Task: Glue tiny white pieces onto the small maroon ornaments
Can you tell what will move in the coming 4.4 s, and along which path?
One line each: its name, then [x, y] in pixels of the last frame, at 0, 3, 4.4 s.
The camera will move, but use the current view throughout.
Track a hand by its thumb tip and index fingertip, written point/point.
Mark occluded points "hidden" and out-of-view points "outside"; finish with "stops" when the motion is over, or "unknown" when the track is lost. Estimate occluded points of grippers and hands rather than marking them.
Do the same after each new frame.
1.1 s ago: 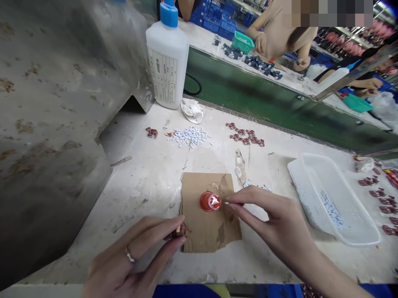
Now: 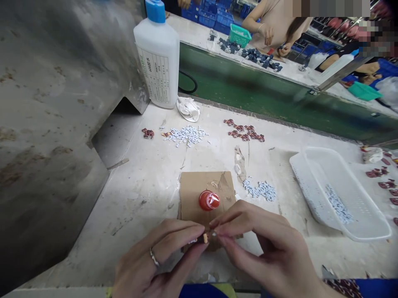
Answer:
small maroon ornament: [203, 238] [178, 240] [205, 241]
tiny white piece: hidden [223, 202] [224, 229]
left hand: [196, 244]/[204, 236] [170, 250]/[179, 237] [199, 247]/[206, 237]
right hand: [221, 235]/[218, 243] [224, 204]/[223, 205] [225, 233]/[231, 240]

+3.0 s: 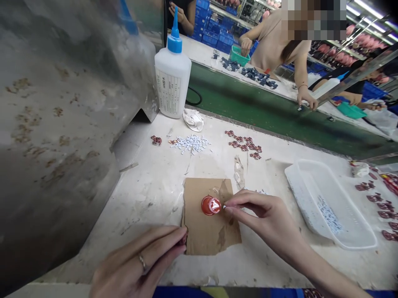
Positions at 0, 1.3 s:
small maroon ornament: [185, 238] [209, 240]
tiny white piece: [225, 206] [226, 229]
left hand: [177, 248]/[186, 235] [203, 246]/[210, 236]
right hand: [225, 208]/[225, 209] [227, 234]/[232, 238]

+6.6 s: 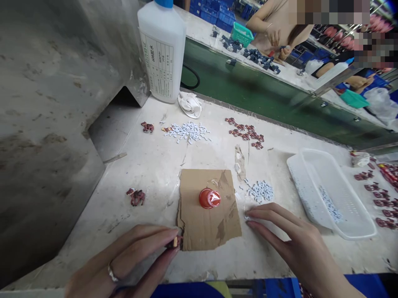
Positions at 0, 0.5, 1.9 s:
tiny white piece: [246, 218] [236, 207] [213, 236]
right hand: [254, 220]/[248, 219] [243, 208]/[239, 212] [218, 237]/[217, 246]

